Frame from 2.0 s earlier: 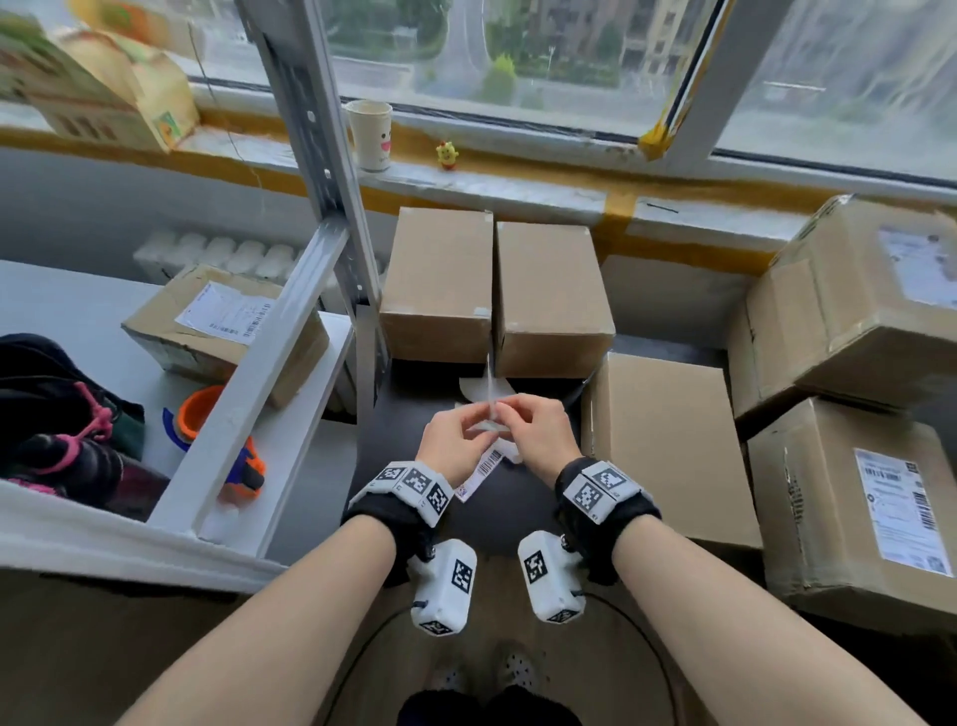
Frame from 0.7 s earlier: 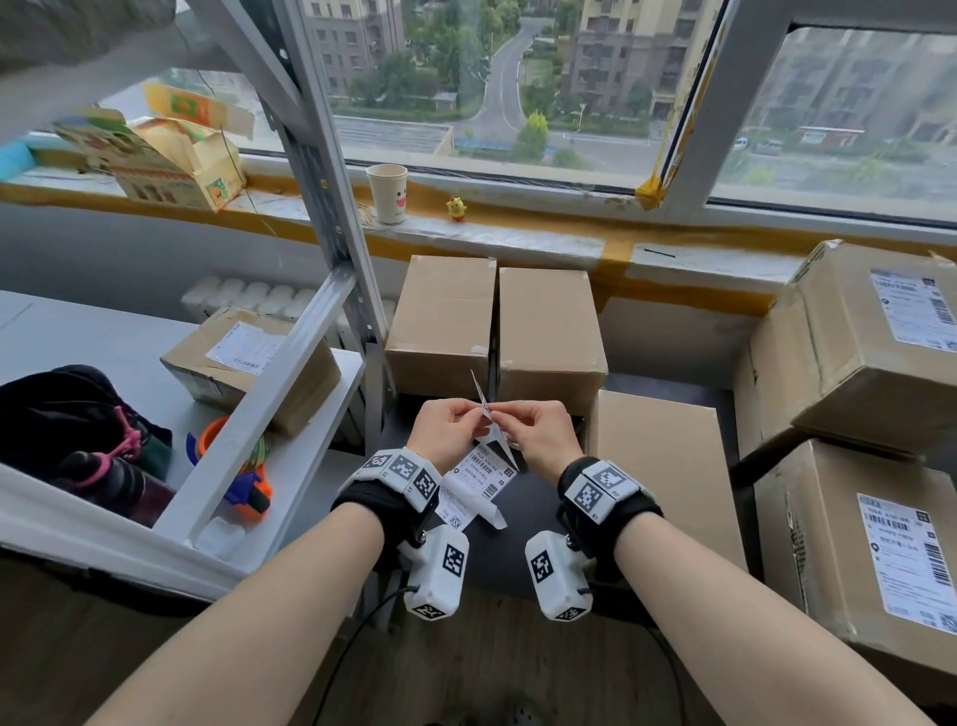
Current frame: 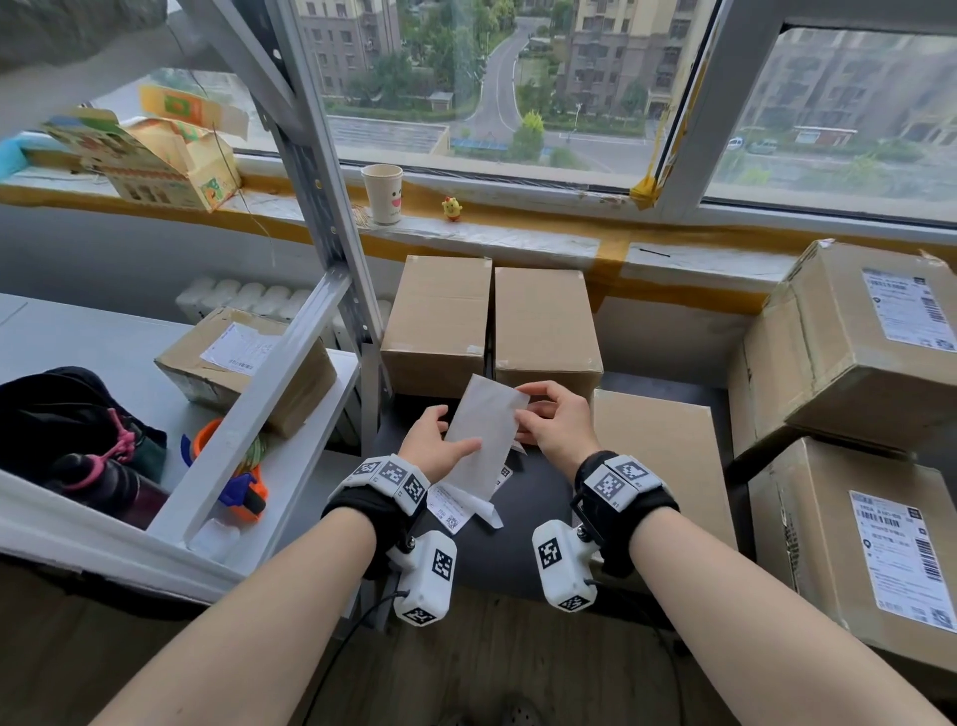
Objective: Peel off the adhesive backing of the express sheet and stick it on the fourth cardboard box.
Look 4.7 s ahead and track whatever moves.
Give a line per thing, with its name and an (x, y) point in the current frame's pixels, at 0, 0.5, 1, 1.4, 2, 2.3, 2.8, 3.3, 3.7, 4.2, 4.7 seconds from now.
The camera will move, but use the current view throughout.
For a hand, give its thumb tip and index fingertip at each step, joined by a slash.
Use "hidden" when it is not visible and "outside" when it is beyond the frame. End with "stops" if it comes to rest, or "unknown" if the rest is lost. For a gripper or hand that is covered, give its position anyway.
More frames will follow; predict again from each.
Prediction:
white printed shipping label: (484, 434) (507, 441) (498, 436) (490, 417) (484, 420) (485, 405) (487, 402) (476, 404) (476, 420) (458, 393) (439, 391)
white label backing paper: hidden hidden hidden hidden hidden hidden hidden hidden hidden (519, 406) (537, 417)
left hand: (479, 439)/(445, 406) (483, 417)/(487, 417) (476, 404)/(479, 407) (501, 404)/(500, 401) (494, 406)/(492, 399) (488, 412)/(491, 405) (483, 413)/(487, 412) (481, 425)/(480, 425) (466, 416)/(473, 421) (418, 394)/(421, 396) (384, 385)/(389, 390)
right hand: (519, 413)/(515, 396) (537, 404)/(532, 402) (513, 402)/(519, 396) (500, 400)/(495, 396) (496, 398)/(489, 401) (489, 403)/(484, 406) (483, 415)/(486, 421) (491, 422)/(489, 427) (497, 420)/(496, 425) (565, 411)/(554, 415) (605, 407)/(591, 416)

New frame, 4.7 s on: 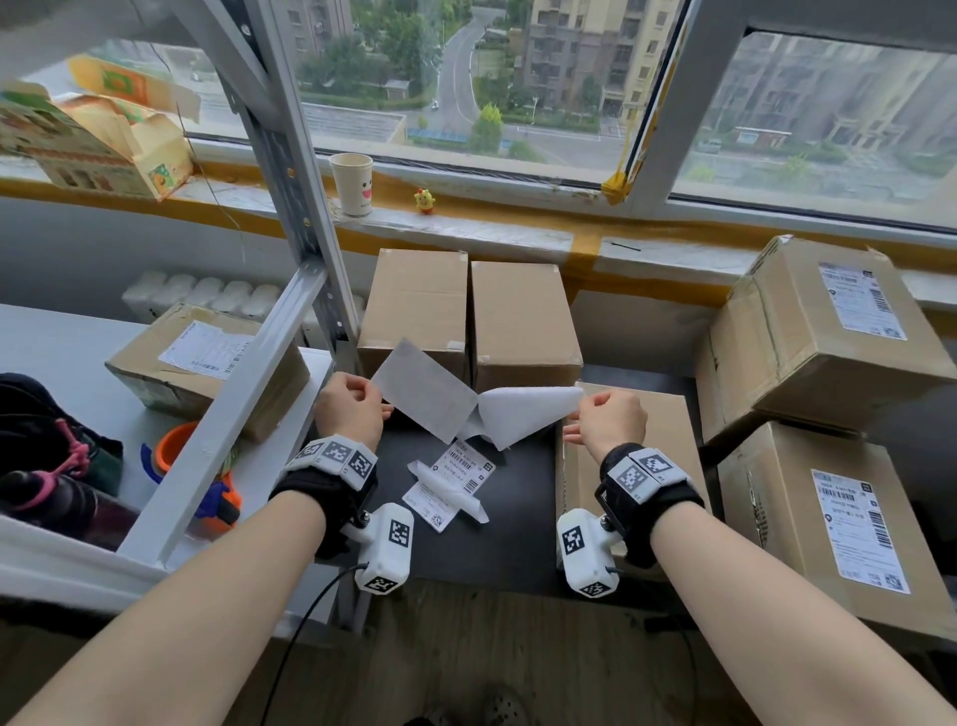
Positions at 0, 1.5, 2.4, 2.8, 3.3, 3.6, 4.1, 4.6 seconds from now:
white printed shipping label: (425, 389) (556, 405) (647, 438) (641, 456) (640, 462) (639, 463) (638, 463) (635, 470)
white label backing paper: (523, 412) (474, 477) stops
left hand: (367, 384)/(374, 389) (509, 441)/(525, 424) (620, 442)/(602, 445) (615, 458)/(618, 464) (614, 464)/(615, 471) (614, 463)/(612, 474) (611, 466)/(612, 478) (622, 444)/(631, 408)
right hand: (589, 399)/(577, 410) (580, 412)/(581, 409) (670, 438)/(670, 447) (658, 455)/(662, 467) (653, 455)/(658, 467) (655, 457)/(659, 467) (653, 457)/(660, 472) (637, 446)/(636, 410)

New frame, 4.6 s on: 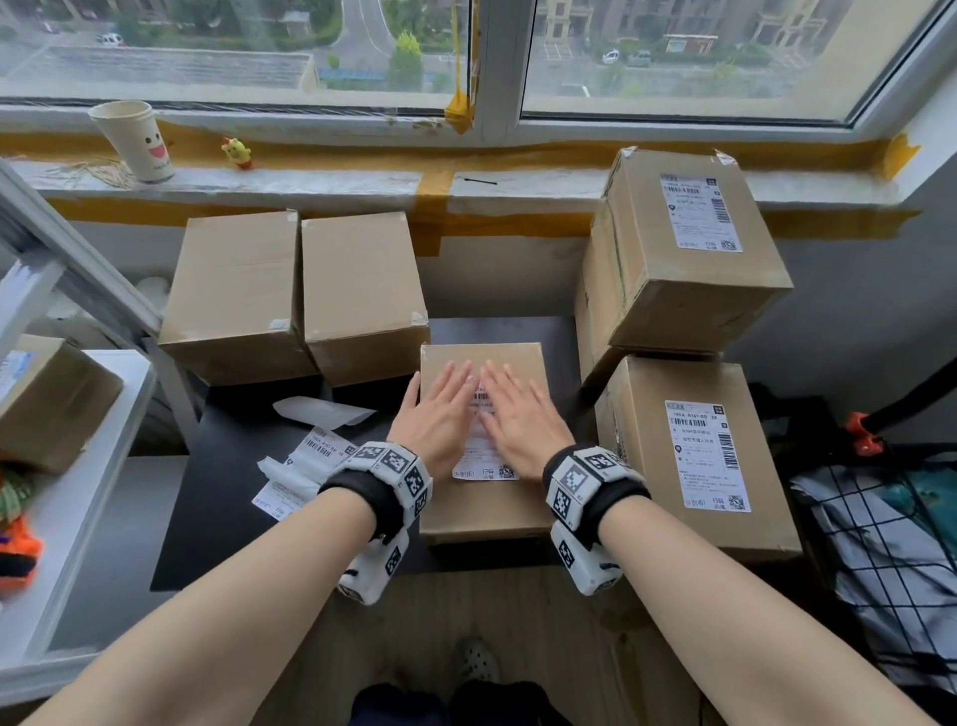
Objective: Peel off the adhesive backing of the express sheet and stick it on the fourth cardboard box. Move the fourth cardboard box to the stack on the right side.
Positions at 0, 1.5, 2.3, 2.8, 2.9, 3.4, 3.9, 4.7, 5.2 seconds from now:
white printed shipping label: (481, 434) (481, 431) (481, 431) (493, 428) (502, 414) (665, 400) (758, 403) (773, 391) (773, 391)
brown cardboard box: (486, 442) (486, 442) (486, 444) (501, 434) (510, 420) (650, 417) (716, 422) (725, 411) (725, 411)
left hand: (464, 408)/(475, 367) (471, 465)/(466, 405) (456, 473)/(416, 395) (433, 457)/(427, 430) (435, 446)/(432, 413) (578, 449)/(571, 382) (697, 455)/(672, 400) (628, 405)/(606, 370) (363, 390)/(356, 370)
right hand: (480, 409)/(482, 368) (487, 443)/(494, 395) (517, 464)/(555, 409) (546, 470)/(558, 431) (559, 463)/(579, 419) (754, 477)/(771, 417) (871, 492)/(841, 411) (851, 440)/(830, 391) (540, 377)/(538, 342)

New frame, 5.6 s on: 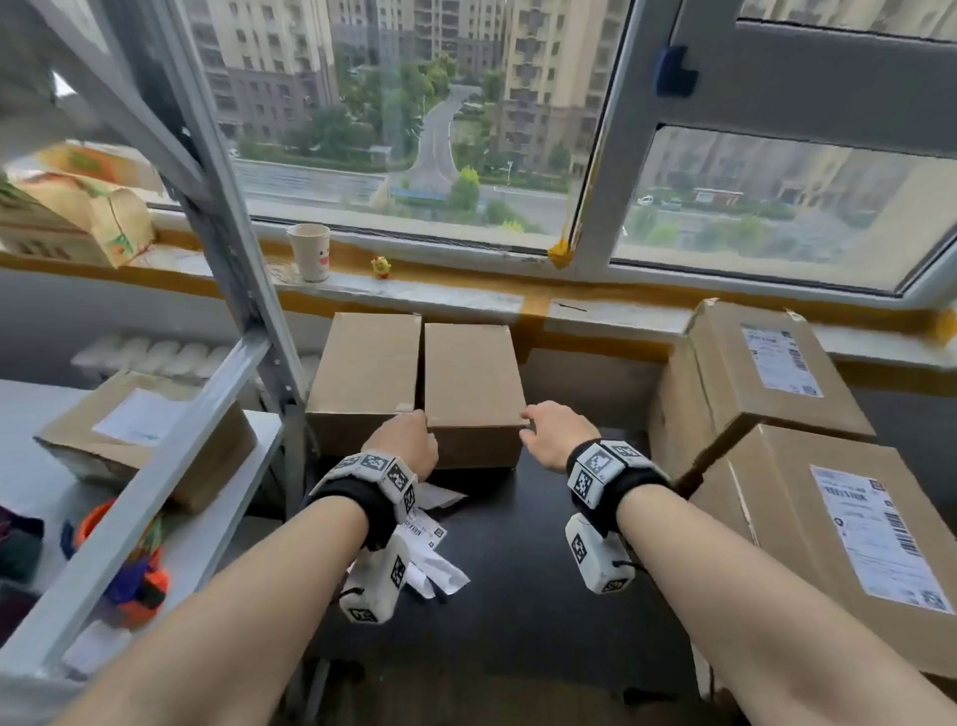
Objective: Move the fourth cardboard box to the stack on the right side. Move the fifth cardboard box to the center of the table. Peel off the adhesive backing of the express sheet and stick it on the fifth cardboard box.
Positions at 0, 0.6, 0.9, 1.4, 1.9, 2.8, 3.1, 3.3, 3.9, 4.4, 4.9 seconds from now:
brown cardboard box: (474, 392) (475, 385) (497, 399) (552, 478) (549, 511) (556, 503) stops
white printed shipping label: (420, 536) (420, 536) (420, 536) (420, 536) (420, 536) (420, 536) (420, 536) (420, 536) (400, 548) (400, 547) (385, 543)
left hand: (429, 431)/(424, 428) (434, 403)/(429, 398) (465, 421)/(466, 406) (507, 519)/(502, 475) (499, 559)/(500, 505) (356, 570)/(370, 547) (327, 607)/(351, 587) (336, 609)/(361, 576) (345, 598)/(362, 593) (368, 590)/(370, 588) (370, 536)/(376, 541)
right hand: (524, 426)/(520, 413) (491, 404)/(523, 376) (514, 419)/(547, 389) (578, 520)/(609, 473) (595, 561)/(608, 507) (454, 548)/(450, 513) (388, 587)/(385, 565) (371, 606)/(375, 582) (386, 587)/(391, 585) (386, 573)/(388, 575) (398, 537)/(389, 534)

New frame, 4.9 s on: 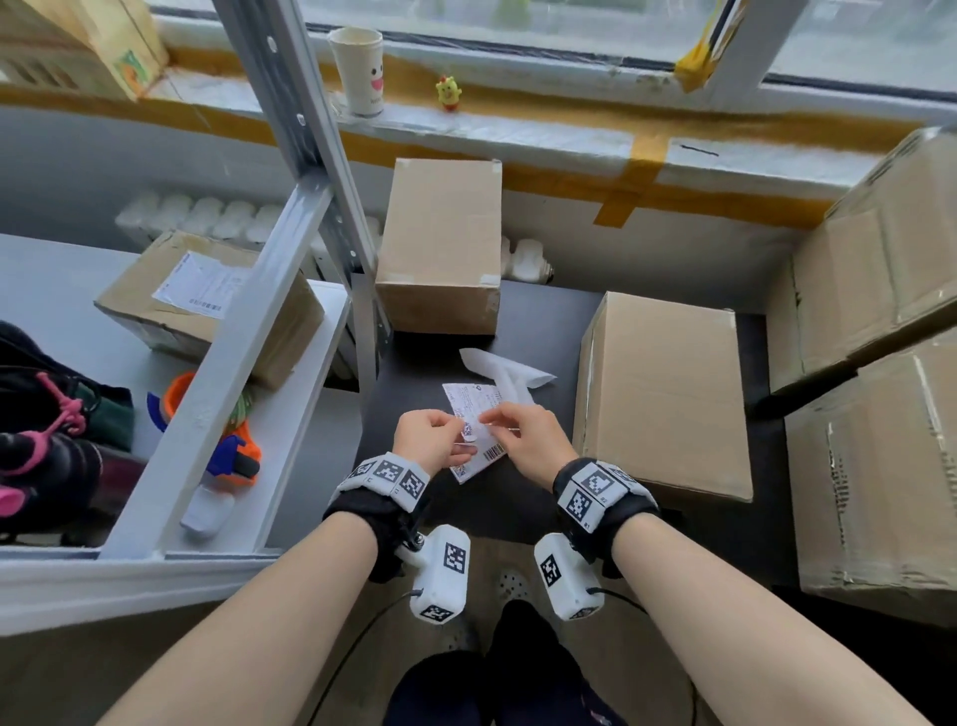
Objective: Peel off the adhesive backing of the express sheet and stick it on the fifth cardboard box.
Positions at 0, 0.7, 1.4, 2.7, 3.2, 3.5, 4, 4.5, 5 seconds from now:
white printed shipping label: (476, 430) (478, 373) (479, 366) (482, 358) (536, 336) (560, 335) (577, 325) (546, 341) (541, 333)
white label backing paper: hidden hidden hidden hidden (446, 347) (449, 358) (457, 405) (440, 425) (445, 425)
left hand: (459, 421)/(465, 427) (479, 376)/(480, 373) (490, 370)/(484, 368) (455, 353)/(457, 355) (394, 349)/(396, 347) (390, 358)/(393, 357) (405, 394)/(409, 392) (411, 410)/(402, 401) (473, 332)/(480, 351)
right hand: (490, 425)/(479, 420) (484, 378)/(478, 371) (489, 365)/(480, 367) (514, 353)/(506, 359) (588, 339)/(586, 345) (623, 330)/(620, 336) (601, 326)/(597, 333) (572, 343)/(567, 349) (571, 330)/(565, 336)

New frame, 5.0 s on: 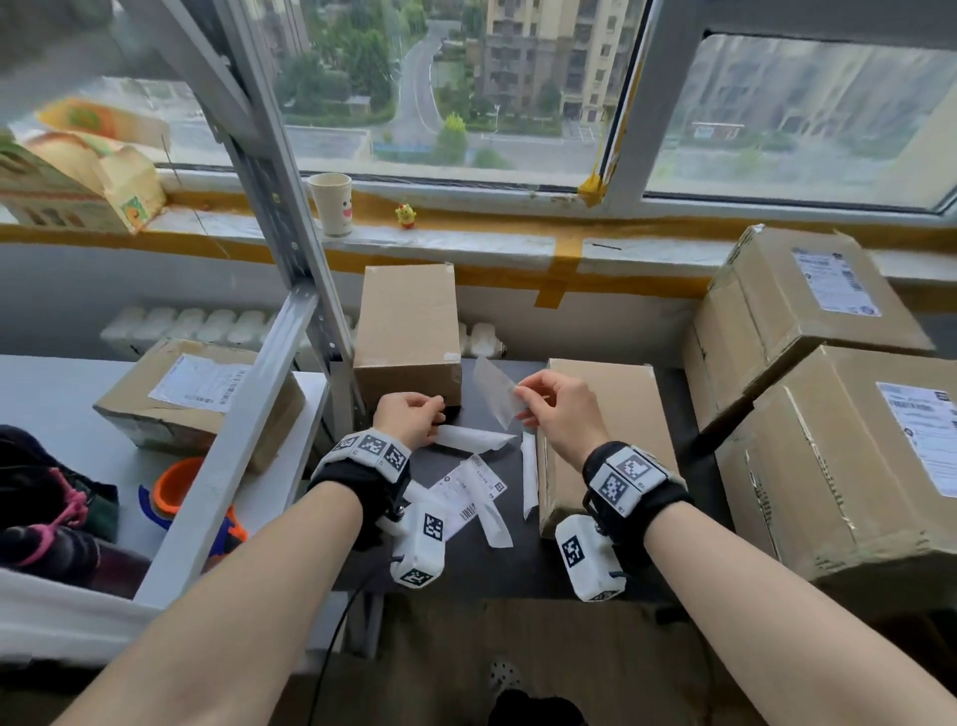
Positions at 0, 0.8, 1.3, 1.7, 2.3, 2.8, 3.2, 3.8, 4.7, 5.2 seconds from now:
white printed shipping label: (498, 394) (538, 358) (604, 393) (607, 419) (600, 432) (600, 434) (600, 435) (596, 444) stops
left hand: (441, 398)/(449, 414) (518, 363)/(514, 367) (588, 398)/(581, 399) (596, 420)/(590, 424) (591, 428)/(586, 434) (589, 429)/(591, 436) (588, 431)/(589, 437) (597, 421)/(596, 389) (607, 469)/(586, 393) (591, 469)/(582, 421)
right hand: (520, 388)/(516, 393) (573, 401)/(585, 395) (643, 413)/(639, 417) (642, 423)/(643, 432) (632, 434)/(637, 443) (631, 437)/(637, 449) (631, 436)/(637, 449) (602, 422)/(603, 389) (624, 462)/(630, 413) (614, 500)/(604, 456)

